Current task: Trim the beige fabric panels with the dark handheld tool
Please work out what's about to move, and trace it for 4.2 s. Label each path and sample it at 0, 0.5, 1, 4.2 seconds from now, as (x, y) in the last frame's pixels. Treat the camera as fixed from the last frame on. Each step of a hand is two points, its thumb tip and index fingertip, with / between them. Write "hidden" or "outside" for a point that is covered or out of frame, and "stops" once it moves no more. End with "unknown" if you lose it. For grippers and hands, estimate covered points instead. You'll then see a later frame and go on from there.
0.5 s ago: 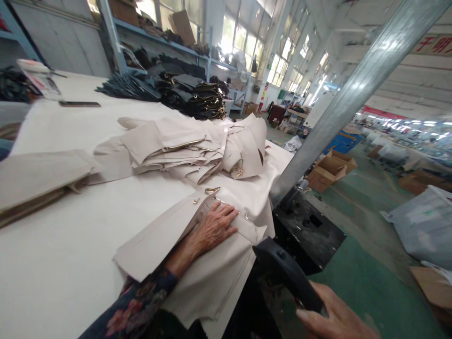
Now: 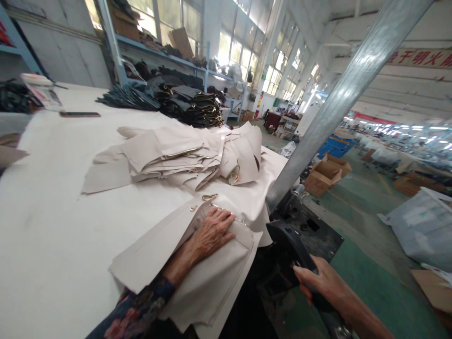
dark handheld thread trimmer: (293, 248) (291, 257) (289, 235) (281, 245)
beige fabric panel with gold clasp: (198, 264) (198, 261) (197, 260) (197, 241)
left hand: (234, 234)/(238, 220) (235, 231)/(238, 220) (235, 231)/(238, 219) (191, 205)/(188, 199)
right hand: (291, 266)/(301, 277) (311, 285)/(305, 292) (303, 257)/(294, 259) (287, 270)/(293, 284)

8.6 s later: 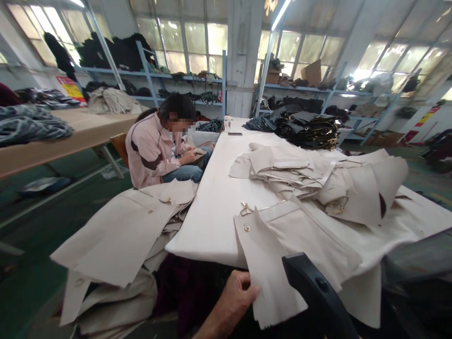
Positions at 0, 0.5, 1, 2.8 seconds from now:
left hand: (261, 279)/(264, 283) (257, 258)/(258, 237) (255, 262)/(257, 238) (231, 237)/(236, 232)

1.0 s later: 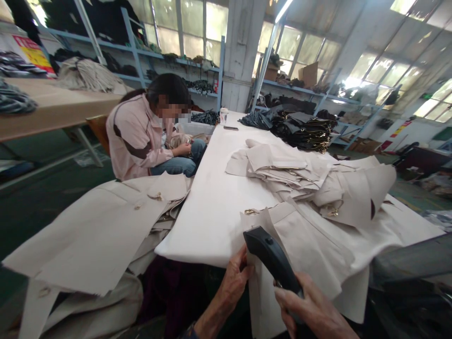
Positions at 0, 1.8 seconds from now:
left hand: (257, 267)/(258, 241) (230, 239)/(236, 233)

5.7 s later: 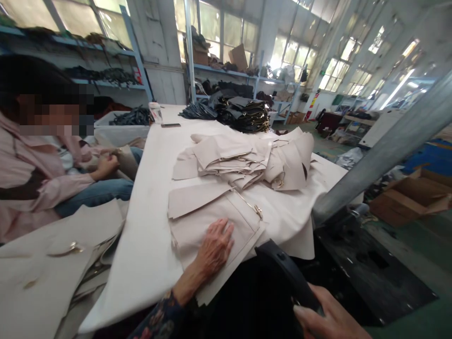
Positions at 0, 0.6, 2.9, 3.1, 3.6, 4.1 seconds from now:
dark handheld thread trimmer: (286, 275) (272, 231) (271, 236) (261, 242) (249, 235) (249, 247)
beige fabric panel with gold clasp: (212, 231) (207, 224) (220, 250) (216, 266) (215, 285) (215, 293)
left hand: (230, 240)/(233, 226) (229, 243)/(243, 231) (210, 203)/(220, 198) (210, 214)/(220, 205) (211, 229)/(222, 215) (210, 238)/(222, 222)
right hand: (293, 307)/(296, 316) (272, 247)/(281, 260) (278, 272)/(276, 274) (271, 279)/(268, 277) (256, 266)/(261, 269) (259, 289)/(259, 283)

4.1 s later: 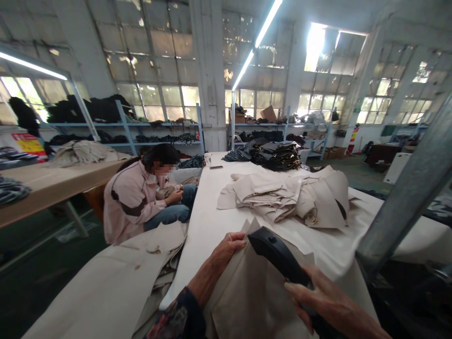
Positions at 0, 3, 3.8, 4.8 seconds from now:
dark handheld thread trimmer: (277, 253) hidden (307, 249) (279, 259)
beige fabric panel with gold clasp: (253, 290) (244, 253) (243, 252) (238, 251)
left hand: (249, 246)/(257, 238) (268, 276)/(265, 263) stops

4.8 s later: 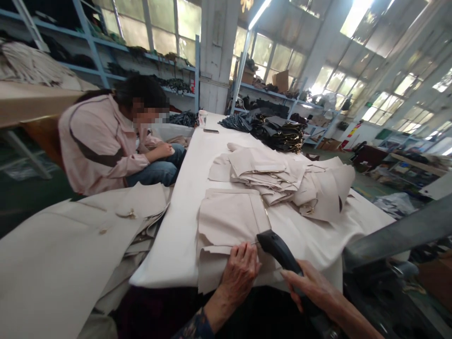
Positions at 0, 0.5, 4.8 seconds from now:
dark handheld thread trimmer: (280, 252) (290, 259) (334, 320)
beige fabric panel with gold clasp: (230, 231) (233, 229) (203, 193)
left hand: (258, 261)/(256, 246) (260, 263)/(257, 247) (275, 236)/(274, 235)
right hand: (279, 266)/(290, 281) (290, 285)/(304, 302) outside

